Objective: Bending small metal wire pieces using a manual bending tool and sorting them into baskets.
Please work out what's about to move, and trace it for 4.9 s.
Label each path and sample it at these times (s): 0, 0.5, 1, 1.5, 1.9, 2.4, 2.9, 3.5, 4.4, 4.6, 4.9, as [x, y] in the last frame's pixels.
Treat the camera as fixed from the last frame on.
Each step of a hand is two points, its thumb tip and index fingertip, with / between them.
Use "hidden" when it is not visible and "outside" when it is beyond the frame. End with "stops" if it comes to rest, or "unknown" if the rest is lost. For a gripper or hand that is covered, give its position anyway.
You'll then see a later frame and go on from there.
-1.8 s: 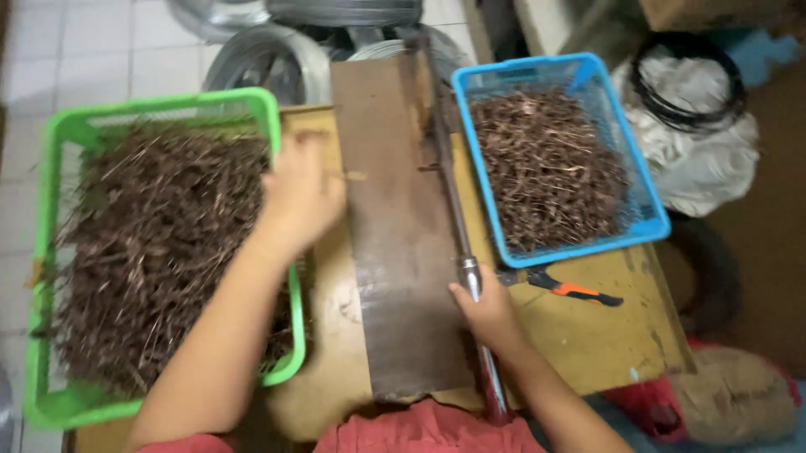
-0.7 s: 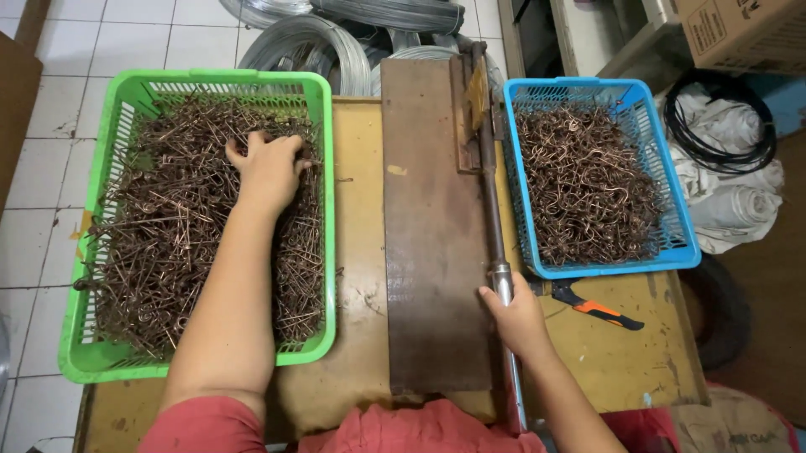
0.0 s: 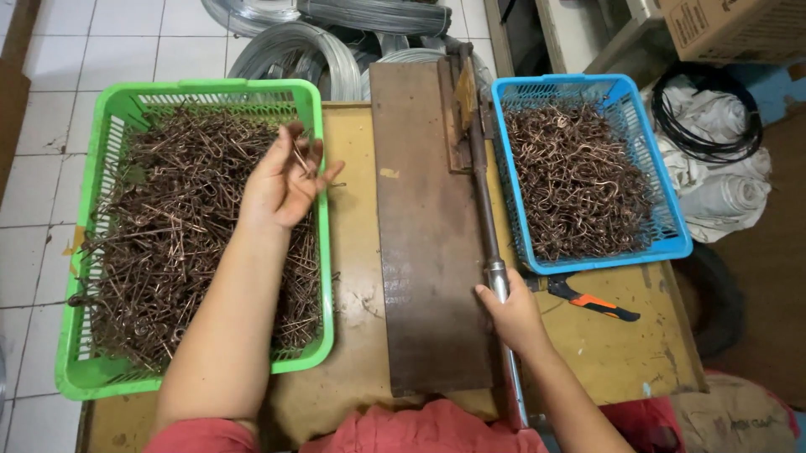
bending tool lever with chrome handle: [495, 269] [533, 243] [549, 209] [549, 218] [546, 224] [520, 252] [510, 257] [511, 254] [504, 255] stops
small copper wire piece: [301, 159] [434, 146] [467, 114] [466, 114] [468, 113] [475, 111] [484, 110] [506, 102] stops
left hand: [284, 129]/[300, 126] [423, 156]/[418, 147] [455, 120]/[451, 118] [441, 127]/[427, 111] [453, 117]/[451, 121] [455, 116]/[454, 120] [455, 115]/[453, 120] [470, 94]/[465, 71] [532, 199]/[550, 176] [535, 202]/[552, 178] [533, 199]/[558, 167]
right hand: [477, 288]/[490, 282] [531, 265]/[522, 262] [544, 244]/[536, 246] [543, 250]/[528, 240] [545, 255]/[528, 241] [509, 274]/[508, 261] [495, 277]/[499, 266] [495, 274]/[503, 258] [493, 248]/[526, 196] [494, 251]/[527, 199] [497, 253]/[528, 205]

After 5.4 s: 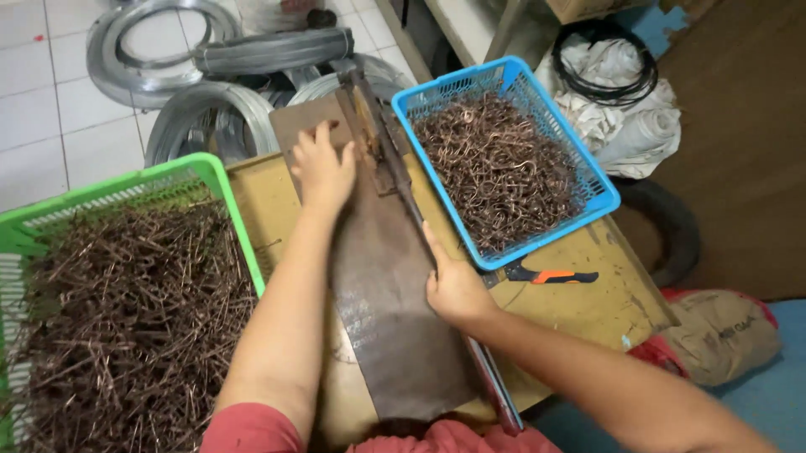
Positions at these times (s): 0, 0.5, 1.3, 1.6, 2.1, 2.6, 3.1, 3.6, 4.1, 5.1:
bending tool lever with chrome handle: [442, 272] [453, 268] [446, 277] [444, 279] [444, 278] [437, 274] [439, 276] [440, 274] [439, 278] [442, 240]
small copper wire piece: [371, 142] [362, 151] [358, 178] [368, 187] hidden hidden hidden hidden hidden hidden
small copper wire piece: hidden hidden hidden hidden hidden hidden hidden [209, 255] [294, 226] [359, 140]
left hand: [352, 146]/[325, 124] [357, 151]/[358, 148] [367, 152]/[366, 159] [382, 169]/[378, 174] [449, 110]/[435, 114] [274, 246]/[248, 203] [242, 288]/[236, 267] [206, 260]/[204, 250] [277, 229]/[281, 215] [353, 144]/[347, 136]
right hand: [432, 276]/[427, 220] [434, 277]/[445, 217] [430, 287]/[447, 236] [425, 284]/[437, 245] [417, 290]/[430, 252] [419, 282]/[430, 250] [419, 280]/[432, 249] [426, 277]/[435, 253] [419, 283]/[432, 243] [425, 258]/[437, 190]

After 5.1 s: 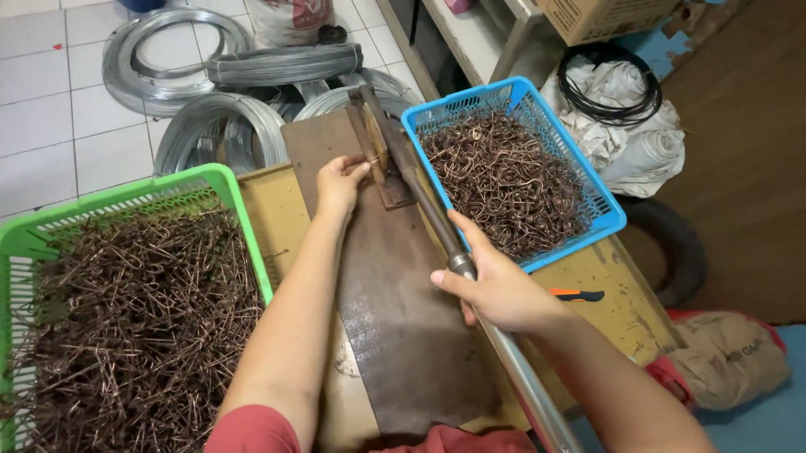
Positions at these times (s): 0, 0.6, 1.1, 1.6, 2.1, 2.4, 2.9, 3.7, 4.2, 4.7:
bending tool lever with chrome handle: [461, 264] [464, 272] [459, 281] [459, 283] [455, 287] stops
small copper wire piece: [375, 160] [377, 158] [381, 153] [387, 154] [394, 158] [394, 158] [394, 158] [394, 158] [394, 158] [386, 161]
left hand: [368, 163]/[362, 154] [368, 165]/[370, 160] [370, 161]/[374, 158] [370, 161]/[374, 155] [479, 211]/[479, 171] [471, 211]/[479, 176] [465, 220]/[475, 184] [449, 202]/[451, 183] [361, 148]/[359, 145] [370, 161]/[367, 159]
right hand: [444, 282]/[456, 213] [445, 285]/[460, 221] [444, 288]/[454, 233] [445, 291]/[456, 237] [430, 299]/[460, 246] [445, 312]/[483, 241] [444, 311]/[452, 249] [451, 307]/[458, 246] [442, 308]/[459, 251] [436, 305]/[453, 256]

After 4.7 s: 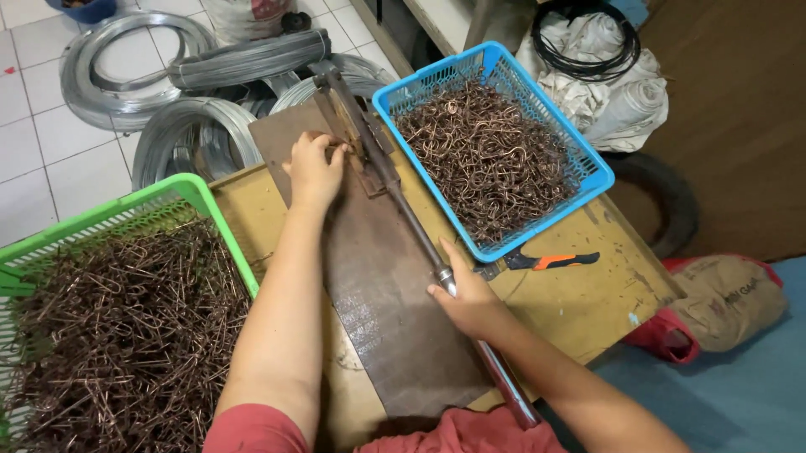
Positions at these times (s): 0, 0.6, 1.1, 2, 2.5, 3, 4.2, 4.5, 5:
bending tool lever with chrome handle: [445, 274] [442, 275] [442, 271] [464, 249] [453, 278] [445, 273] stops
small copper wire piece: [354, 146] [351, 145] [358, 147] [377, 201] [399, 205] hidden hidden hidden hidden
left hand: [344, 149]/[341, 147] [345, 148]/[342, 146] [344, 148]/[342, 147] [370, 194]/[366, 193] [382, 198]/[377, 204] [460, 196]/[454, 187] [222, 324]/[223, 312] [217, 300]/[219, 298] [210, 295]/[206, 292]
right hand: [427, 290]/[440, 237] [429, 292]/[435, 261] [432, 275]/[428, 263] [449, 268]/[461, 216] [435, 292]/[446, 239] [428, 289]/[434, 244] stops

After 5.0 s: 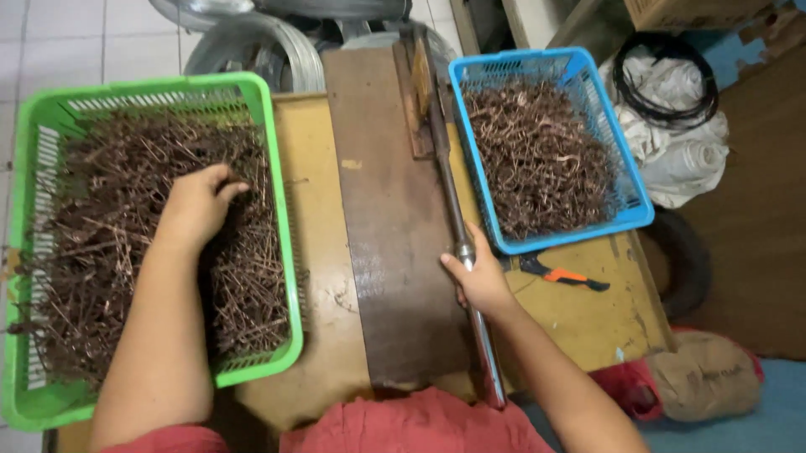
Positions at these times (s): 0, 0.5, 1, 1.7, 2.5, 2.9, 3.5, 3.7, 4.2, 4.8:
bending tool lever with chrome handle: [465, 252] [465, 252] [462, 252] [463, 250] [465, 254] [464, 252] [464, 251] [463, 252] [471, 247] [498, 182]
small copper wire piece: hidden hidden hidden hidden hidden hidden hidden hidden [324, 154] [388, 103]
left hand: [243, 197]/[240, 193] [254, 202]/[255, 194] [236, 182]/[233, 180] [233, 179]/[233, 176] [267, 203]/[252, 182] [253, 180]/[250, 173] [244, 190]/[235, 186] [244, 204]/[236, 197] [310, 151]/[303, 136] [375, 91]/[371, 100]
right hand: [443, 259]/[466, 226] [442, 257]/[466, 224] [442, 257]/[466, 224] [441, 257]/[464, 223] [441, 258]/[462, 226] [441, 257]/[461, 226] [444, 259]/[462, 230] [443, 259]/[463, 230] [457, 258]/[486, 213] [483, 199]/[505, 136]

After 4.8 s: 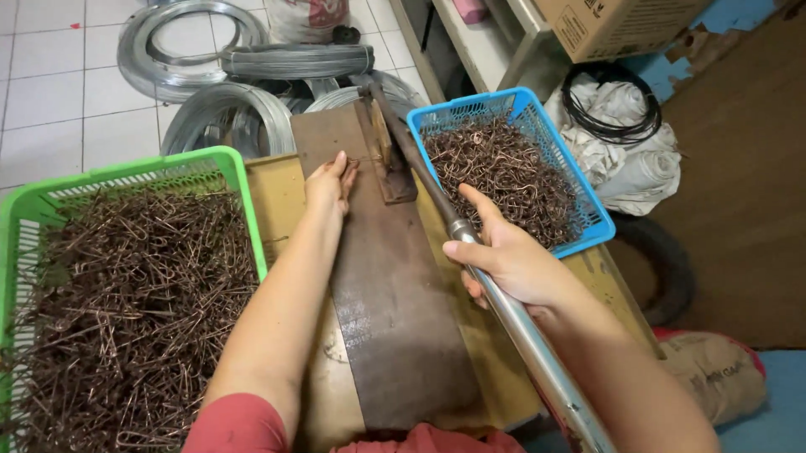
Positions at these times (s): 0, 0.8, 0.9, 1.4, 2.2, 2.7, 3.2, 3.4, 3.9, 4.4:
bending tool lever with chrome handle: [461, 232] [464, 235] [465, 239] [466, 241] [478, 259] [474, 262] [462, 275] [460, 280] [457, 277] [452, 277]
small copper wire piece: [356, 160] [366, 154] [368, 155] [368, 155] [384, 152] [388, 153] [394, 150] stops
left hand: [343, 150]/[341, 158] [346, 146]/[344, 155] [347, 151]/[345, 159] [353, 152]/[351, 155] [375, 158]/[373, 154] [383, 157]/[382, 155] [385, 155]/[384, 153] [386, 157]/[385, 153] [380, 155]/[369, 137] [470, 228]/[484, 202]
right hand: [448, 250]/[462, 188] [453, 258]/[460, 191] [454, 259]/[462, 194] [453, 262]/[460, 199] [464, 277]/[474, 218] [459, 276]/[470, 223] [448, 277]/[459, 241] [447, 279]/[457, 243] [440, 281]/[458, 241] [436, 290]/[449, 228]

